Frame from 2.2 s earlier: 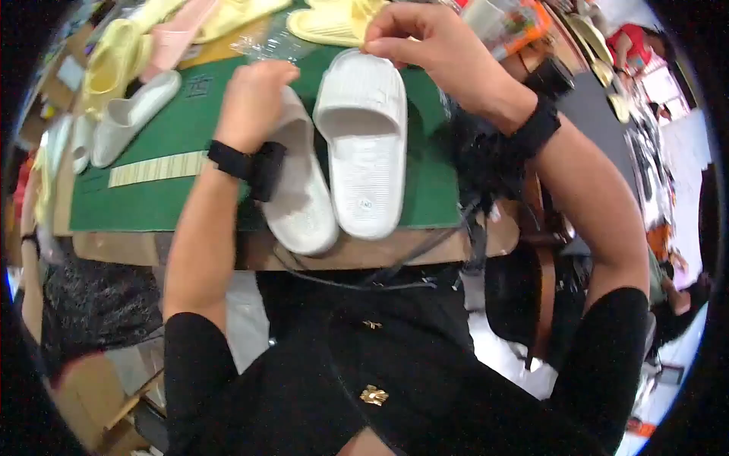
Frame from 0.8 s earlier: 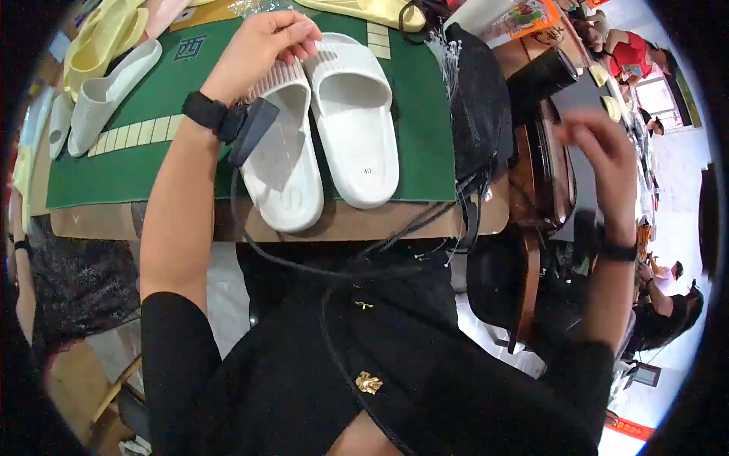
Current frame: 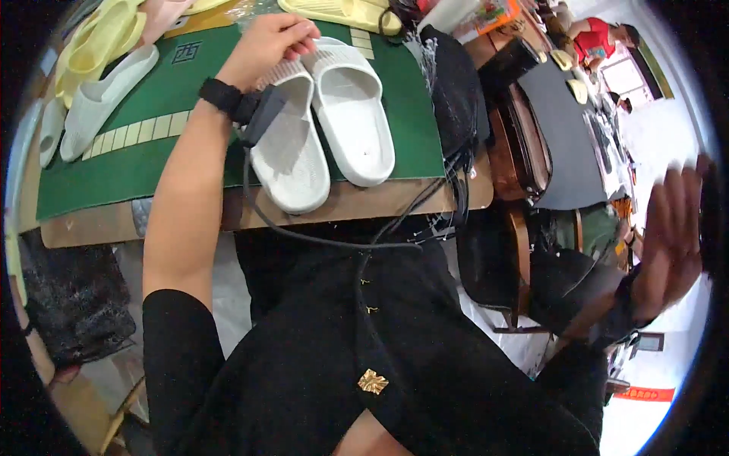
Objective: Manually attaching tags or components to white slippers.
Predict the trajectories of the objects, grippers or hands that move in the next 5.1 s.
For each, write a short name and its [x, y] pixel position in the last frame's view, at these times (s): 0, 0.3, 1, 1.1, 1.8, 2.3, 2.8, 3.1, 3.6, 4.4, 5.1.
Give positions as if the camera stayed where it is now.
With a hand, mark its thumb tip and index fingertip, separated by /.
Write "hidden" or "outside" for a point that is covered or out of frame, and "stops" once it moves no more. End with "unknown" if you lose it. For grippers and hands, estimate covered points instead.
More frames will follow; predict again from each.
thin clear plastic tag fastener: [316, 38] [320, 37] [281, 29] [278, 31] [282, 28] [286, 26] [283, 30] [279, 28] [283, 30] stops
left hand: [308, 25]/[315, 37] [314, 31]/[318, 43] [278, 28]/[287, 40] [277, 29]/[285, 40] [267, 29]/[267, 34] [280, 38]/[279, 41] [273, 29]/[275, 34] [272, 27]/[276, 32] [275, 32]/[279, 35] [279, 34]/[282, 44] [279, 38]/[285, 43]

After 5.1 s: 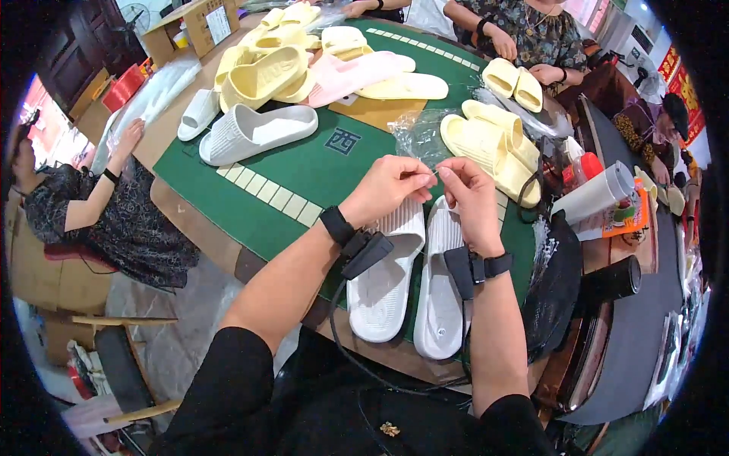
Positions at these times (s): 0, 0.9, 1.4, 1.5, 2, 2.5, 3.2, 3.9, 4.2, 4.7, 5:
thin clear plastic tag fastener: [435, 173] [437, 173] [438, 174] [437, 173] [416, 175] [401, 165] [408, 164] [415, 165] [415, 165] stops
left hand: [428, 178]/[432, 183] [429, 177]/[431, 185] [429, 179]/[433, 186] [427, 179]/[431, 186] [413, 180]/[415, 186] [393, 166]/[392, 171] [396, 165]/[397, 169] [401, 168]/[399, 171] [404, 168]/[403, 172] [411, 172]/[413, 178] [415, 171]/[414, 178]
right hand: [444, 169]/[439, 170] [444, 171]/[441, 170] [445, 173]/[443, 173] [443, 173]/[441, 173] [418, 180]/[421, 177] [411, 172]/[417, 172] [423, 163]/[428, 165] [426, 165]/[432, 170] stops

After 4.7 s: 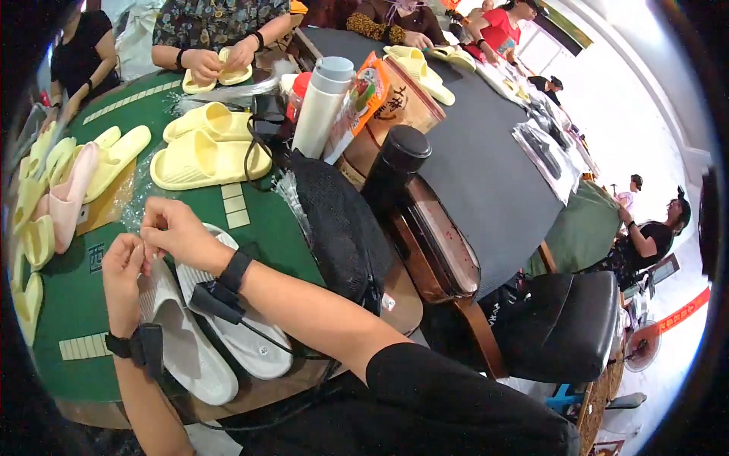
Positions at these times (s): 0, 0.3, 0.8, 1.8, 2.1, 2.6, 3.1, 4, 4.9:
thin clear plastic tag fastener: [141, 236] [140, 234] [141, 236] [133, 236] [134, 237] [134, 240] [131, 239] [153, 234] [156, 232]
left hand: [140, 244]/[145, 247] [140, 242]/[144, 248] [143, 244]/[146, 248] [132, 242]/[135, 251] [132, 241]/[133, 250] [134, 244]/[136, 251] [125, 239]/[128, 246] [144, 235]/[149, 235] [155, 236]/[158, 239]
right hand: [145, 233]/[151, 231] [144, 232]/[151, 232] [145, 234]/[152, 236] [138, 235]/[143, 230] [140, 235]/[146, 232] [140, 239]/[146, 236] [140, 240]/[145, 236] [155, 240]/[163, 242] [156, 231]/[161, 229]

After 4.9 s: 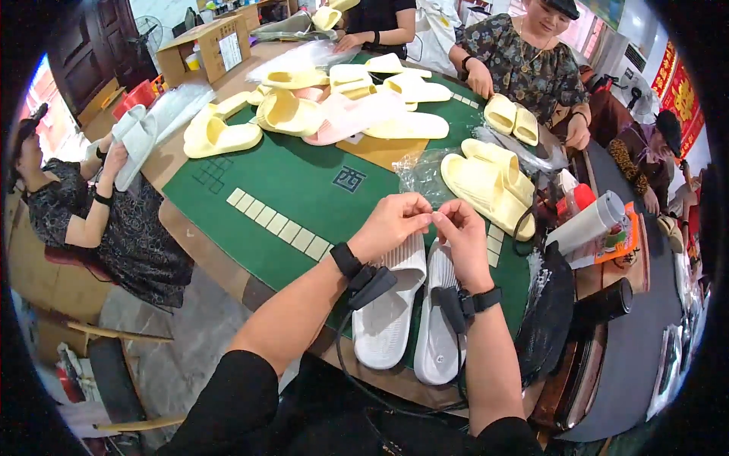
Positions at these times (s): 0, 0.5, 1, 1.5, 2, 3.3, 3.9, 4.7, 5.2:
right hand: [435, 214]/[438, 215] [434, 214]/[437, 215] [448, 207]/[451, 209] unknown

